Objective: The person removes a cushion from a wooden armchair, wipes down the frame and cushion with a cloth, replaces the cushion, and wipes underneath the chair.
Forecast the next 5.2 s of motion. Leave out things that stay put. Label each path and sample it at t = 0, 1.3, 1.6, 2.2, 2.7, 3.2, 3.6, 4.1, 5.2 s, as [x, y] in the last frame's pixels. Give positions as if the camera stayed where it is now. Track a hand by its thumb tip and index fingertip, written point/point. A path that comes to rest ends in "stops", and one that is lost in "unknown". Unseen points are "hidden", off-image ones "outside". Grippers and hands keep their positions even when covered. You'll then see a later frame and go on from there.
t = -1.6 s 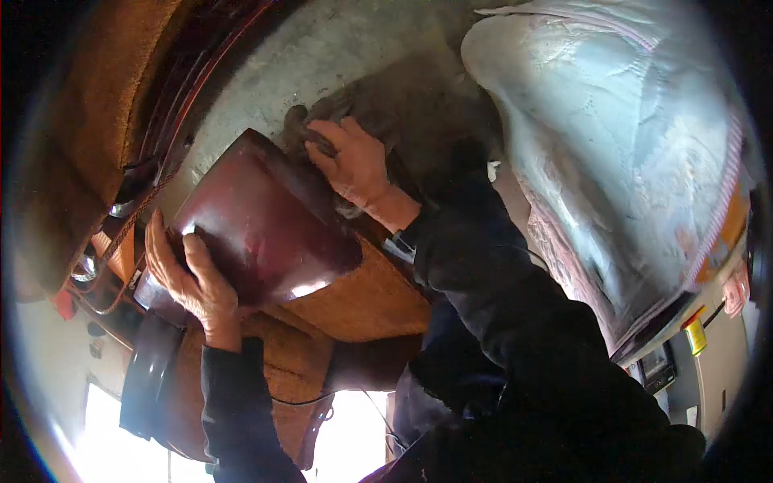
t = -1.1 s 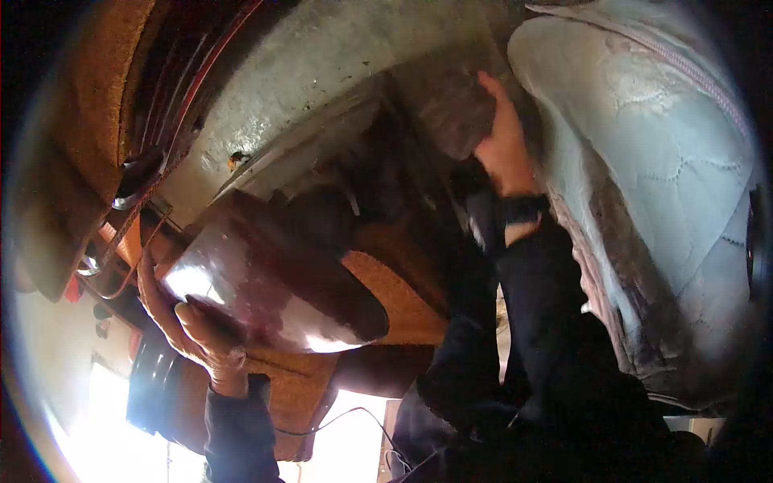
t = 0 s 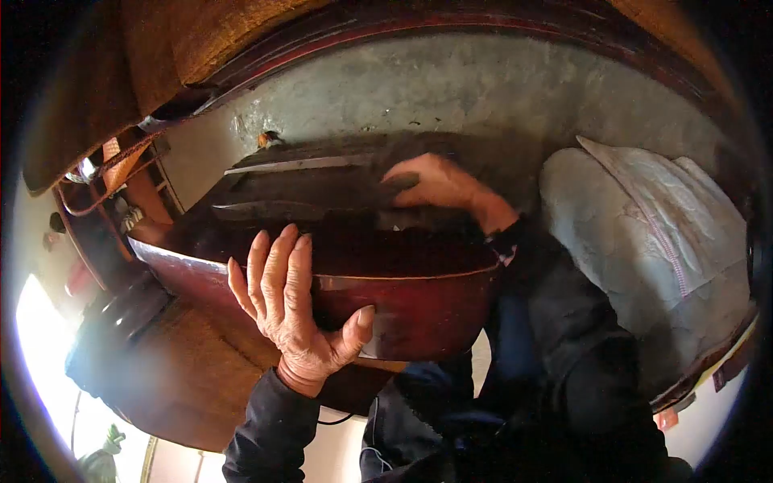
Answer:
grey cleaning cloth: [386, 179] [334, 155] [395, 161] [367, 171] [323, 174] [221, 185] [235, 143] [213, 184] [226, 170]
left hand: [376, 302]/[302, 232] [388, 324]/[321, 253] [384, 321]/[327, 259] [230, 302]/[188, 265] [146, 260]/[131, 242] [144, 263]/[137, 244] unknown
right hand: [405, 198]/[387, 178] [386, 172]/[362, 167] [424, 174]/[398, 167] [385, 199]/[378, 180] [325, 194]/[324, 188] [216, 180]/[219, 171] [217, 139]/[224, 134] [221, 182]/[214, 183] [241, 172]/[237, 174]

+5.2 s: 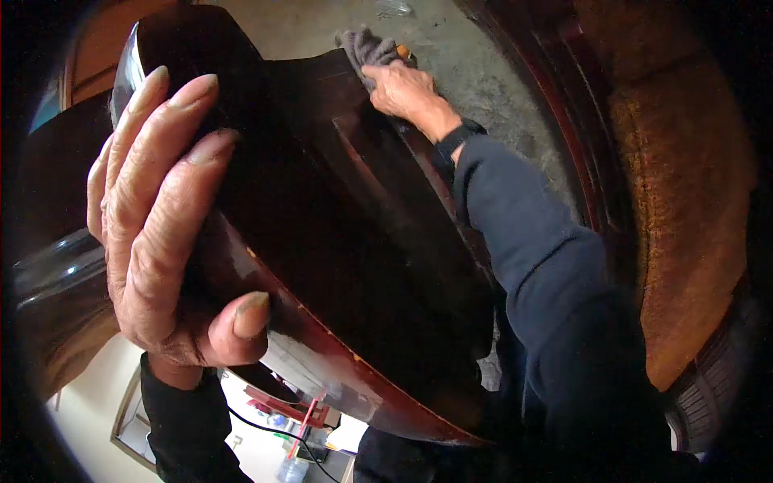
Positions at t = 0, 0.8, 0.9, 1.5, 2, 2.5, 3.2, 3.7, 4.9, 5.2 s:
grey cleaning cloth: [368, 52] [439, 151] [468, 203] [414, 123] [479, 219] [399, 70] [497, 278] [330, 101] [435, 201] [388, 152]
left hand: [273, 298]/[221, 111] [187, 282]/[167, 93] [174, 272]/[165, 92] [114, 217]/[129, 188] [185, 251]/[178, 116] [223, 259]/[204, 71] [210, 260]/[199, 74] [237, 258]/[214, 72] [317, 270]/[279, 83] [289, 283]/[254, 121]
right hand: [385, 86]/[368, 70] [451, 203]/[436, 181] [476, 248]/[462, 226] [418, 153]/[408, 127] [483, 263]/[469, 232] [389, 67]/[397, 39] [498, 265]/[495, 253] [356, 185]/[334, 159] [421, 250]/[403, 228] [366, 200]/[351, 163]

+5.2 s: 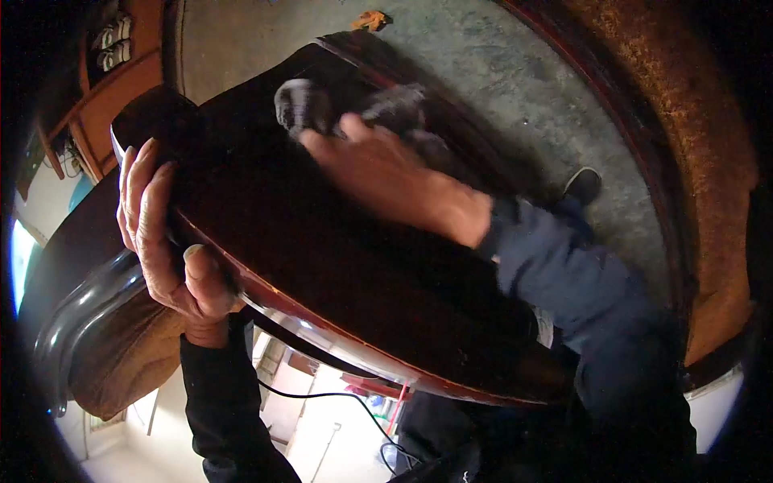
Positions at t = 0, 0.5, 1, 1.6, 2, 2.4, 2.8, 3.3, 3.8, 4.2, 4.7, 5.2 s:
grey cleaning cloth: [356, 115] [439, 176] [285, 75] [386, 144] [327, 84] [371, 97] [459, 205] [483, 282] [402, 193] [417, 239] [451, 227] [420, 239]
left hand: [201, 250]/[166, 154] [190, 251]/[154, 158] [159, 254]/[132, 166] [201, 245]/[169, 153] [197, 244]/[164, 149] [138, 250]/[117, 141] [108, 299]/[80, 204] [77, 291]/[65, 203] [73, 285]/[61, 201] [80, 282]/[67, 192] [96, 303]/[71, 220] [106, 288]/[85, 197]
right hand: [352, 166]/[325, 138] [440, 229]/[421, 207] [260, 74]/[252, 59] [416, 210]/[390, 202] [318, 134]/[297, 118] [332, 156]/[323, 147] [438, 267]/[408, 247] [493, 351]/[476, 333] [454, 251]/[429, 242] [453, 316]/[433, 310] [521, 264]/[507, 251] [475, 335]/[459, 334]

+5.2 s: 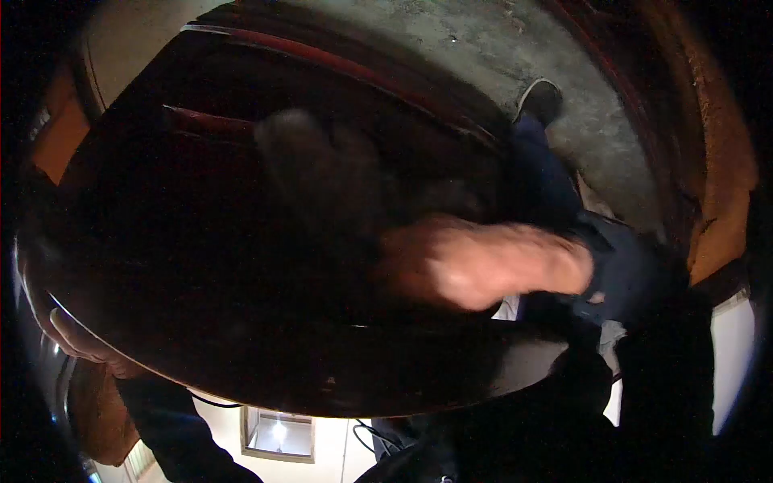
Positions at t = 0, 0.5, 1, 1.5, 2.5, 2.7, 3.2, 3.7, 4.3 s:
grey cleaning cloth: [338, 187] [236, 111] [414, 184] [305, 205] [362, 165] [365, 200] [406, 160] [418, 163] [408, 156]
left hand: [64, 306]/[38, 239] [100, 289]/[70, 219] [106, 302]/[72, 225] [109, 299]/[62, 233] [114, 265]/[97, 236] [117, 279]/[99, 254] [118, 280]/[102, 269] [125, 275]/[103, 274] [122, 276]/[104, 269]
right hand: [417, 281]/[401, 282] [259, 218]/[222, 199] [448, 264]/[450, 253] [290, 207]/[243, 146] [366, 196]/[364, 174] [383, 238]/[372, 220] [400, 187]/[379, 169] [397, 184]/[386, 166] [394, 175]/[383, 161]

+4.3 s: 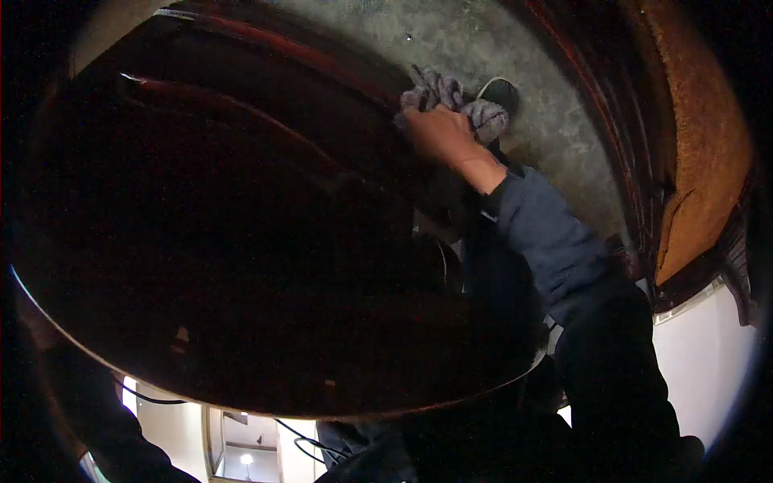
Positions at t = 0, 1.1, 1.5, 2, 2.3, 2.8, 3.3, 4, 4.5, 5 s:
grey cleaning cloth: [447, 103] [429, 114] [226, 16] [496, 182] [425, 191] [475, 241] [482, 224] [472, 228] [505, 279] [485, 319]
right hand: [426, 126]/[410, 110] [406, 114]/[407, 108] [241, 44]/[226, 35] [501, 188]/[491, 171] [440, 259]/[429, 230] [454, 278]/[447, 272] [469, 275]/[466, 262] [448, 282]/[437, 262] [459, 331]/[467, 313] [498, 317]/[497, 301]

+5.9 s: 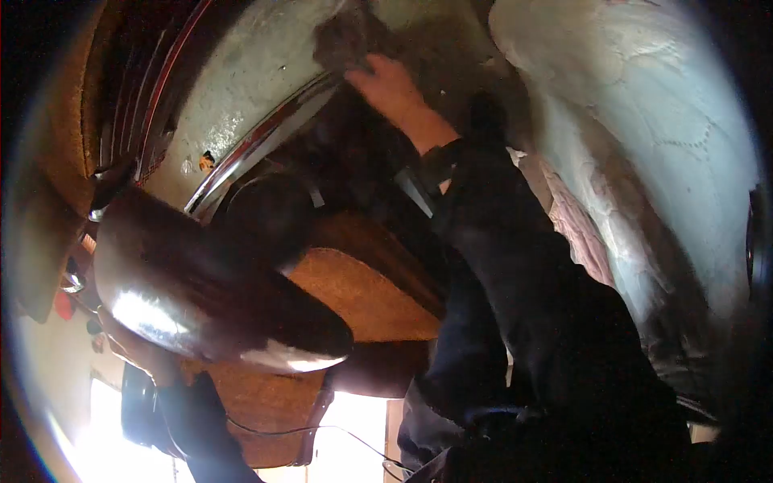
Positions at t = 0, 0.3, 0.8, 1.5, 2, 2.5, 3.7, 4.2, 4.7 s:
grey cleaning cloth: [350, 42] [392, 127] [342, 44] [352, 36] [388, 108] [409, 195] [439, 210] [404, 153] [406, 174]
left hand: [127, 308]/[107, 298] [127, 308]/[115, 299] [141, 296]/[120, 289] [150, 321]/[130, 317] [159, 325]/[138, 321] [168, 344]/[145, 340] [149, 303]/[129, 298] [168, 332]/[146, 328] [188, 358]/[165, 356]
right hand: [360, 66]/[364, 59] [398, 143]/[401, 133] [350, 61]/[356, 53] [364, 48]/[360, 44] [391, 114]/[393, 109] [422, 197]/[421, 184] [447, 183]/[436, 178] [408, 153]/[415, 139] [408, 177]/[413, 170]

